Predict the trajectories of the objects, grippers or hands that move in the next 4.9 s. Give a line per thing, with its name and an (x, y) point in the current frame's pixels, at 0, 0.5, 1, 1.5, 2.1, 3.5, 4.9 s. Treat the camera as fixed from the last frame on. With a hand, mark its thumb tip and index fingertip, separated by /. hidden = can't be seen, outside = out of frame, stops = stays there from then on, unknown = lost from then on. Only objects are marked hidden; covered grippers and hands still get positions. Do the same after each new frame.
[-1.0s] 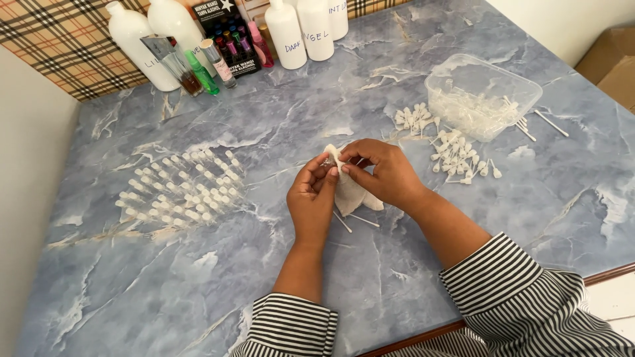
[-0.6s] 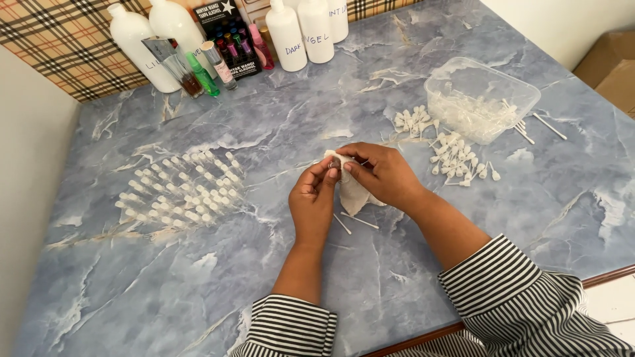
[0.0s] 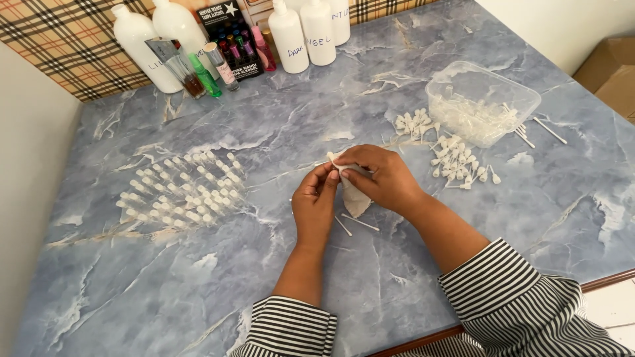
white cloth: (355, 195) (353, 196) (353, 195) (354, 196) (367, 203) (373, 212) (373, 212)
small clear vial: (333, 170) (330, 167) (329, 167) (335, 167) (320, 167) (326, 171) (336, 178)
white cotton swab: (342, 225) (342, 225) (342, 225) (342, 225) (342, 225) (348, 168) (349, 177)
left hand: (334, 171)/(333, 163) (331, 171)/(328, 160) (326, 170)/(323, 160) (336, 170)/(334, 161) (316, 168)/(315, 161) (330, 174)/(329, 163) (341, 183)/(339, 171)
right hand: (342, 172)/(337, 163) (342, 174)/(339, 160) (344, 173)/(340, 161) (342, 171)/(341, 160) (351, 179)/(350, 172) (370, 173)/(364, 170) (358, 173)/(360, 175)

